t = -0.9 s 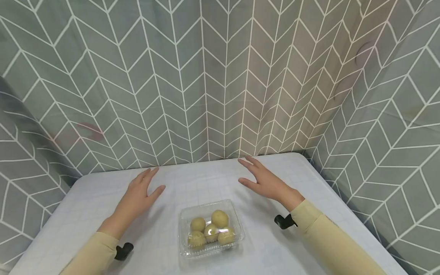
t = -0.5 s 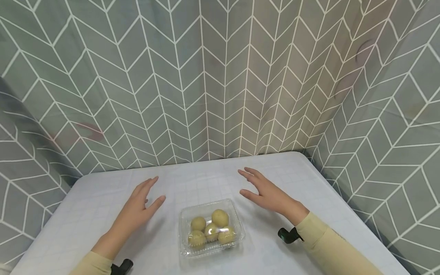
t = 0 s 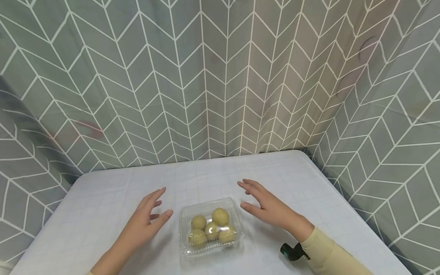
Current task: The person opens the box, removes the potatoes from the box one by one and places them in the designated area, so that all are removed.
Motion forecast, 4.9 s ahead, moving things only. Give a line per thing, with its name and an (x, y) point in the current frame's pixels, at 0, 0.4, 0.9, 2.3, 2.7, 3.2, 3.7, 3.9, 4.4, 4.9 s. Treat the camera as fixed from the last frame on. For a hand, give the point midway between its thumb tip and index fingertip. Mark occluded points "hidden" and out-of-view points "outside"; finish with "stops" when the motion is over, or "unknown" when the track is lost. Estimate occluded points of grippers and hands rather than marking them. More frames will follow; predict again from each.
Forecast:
clear plastic clamshell box: (210, 225) (210, 225) (210, 225) (209, 224) (210, 224) (210, 223) (211, 221) (210, 220) (211, 215) (209, 212)
left hand: (166, 201) (171, 213) (184, 228) (185, 238) (183, 234) (183, 231) (181, 220) (179, 213) (180, 191) (183, 186)
right hand: (239, 196) (239, 208) (238, 221) (237, 235) (236, 235) (237, 230) (237, 220) (235, 212) (233, 184) (233, 171)

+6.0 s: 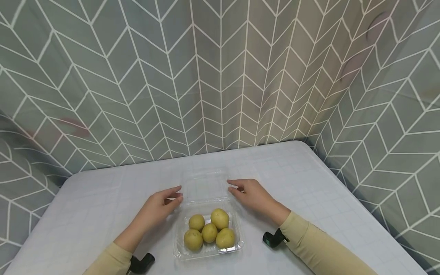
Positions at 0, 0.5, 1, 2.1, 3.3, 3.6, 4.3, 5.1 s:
yellow potato: (219, 218) (219, 218) (219, 218) (219, 218) (220, 222) (220, 222) (220, 220) (224, 211)
left hand: (179, 194) (175, 201) (174, 211) (176, 234) (178, 238) stops
right hand: (227, 186) (228, 189) (229, 194) (218, 216) (220, 226) (221, 225) (217, 224) (222, 215)

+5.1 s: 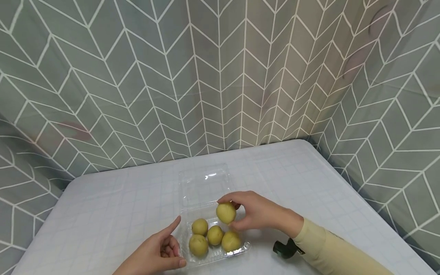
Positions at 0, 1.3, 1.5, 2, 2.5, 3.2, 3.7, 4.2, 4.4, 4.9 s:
yellow potato: (225, 212) (255, 200) (260, 199) (269, 194) (275, 192) stops
right hand: (223, 217) (252, 203) (257, 202) (267, 197) (272, 195) (274, 194) (273, 192) stops

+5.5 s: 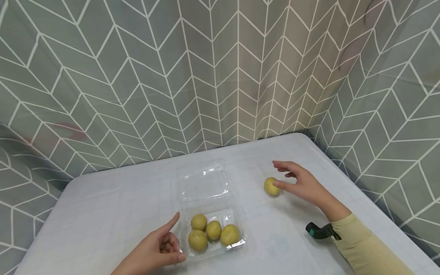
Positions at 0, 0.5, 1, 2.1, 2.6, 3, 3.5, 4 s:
small yellow potato: (214, 230) (214, 230) (214, 230) (214, 230) (213, 232) (213, 232) (212, 225) (215, 214)
right hand: (274, 174) (246, 184) (227, 196) (204, 226) (207, 237) (208, 239) (207, 231) (210, 219)

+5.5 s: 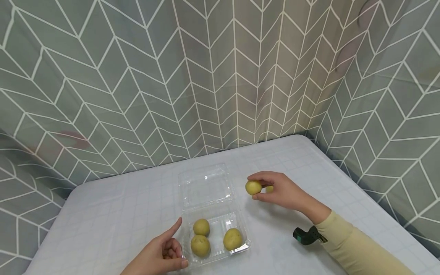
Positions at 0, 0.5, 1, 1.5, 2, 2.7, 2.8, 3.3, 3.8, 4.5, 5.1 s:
small yellow potato: (253, 187) (264, 179) (276, 176) (286, 175) (292, 177) (295, 179) stops
right hand: (250, 191) (262, 182) (274, 177) (284, 176) (290, 176) (294, 180) (294, 180) (294, 181) (294, 181) (285, 176) (256, 185)

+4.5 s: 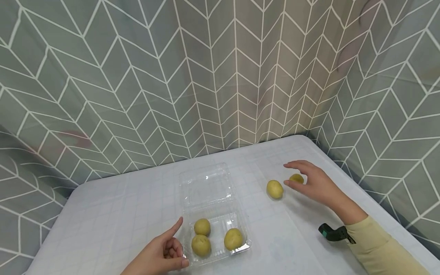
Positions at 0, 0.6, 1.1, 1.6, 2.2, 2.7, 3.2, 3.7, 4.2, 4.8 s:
yellow potato: (234, 239) (234, 239) (234, 239) (234, 239) (234, 239) (234, 239) (233, 239) (228, 238) (230, 240) (219, 232)
right hand: (286, 176) (257, 185) (236, 194) (219, 209) (214, 227) (220, 244) (227, 248) (221, 245) (228, 248) (213, 239)

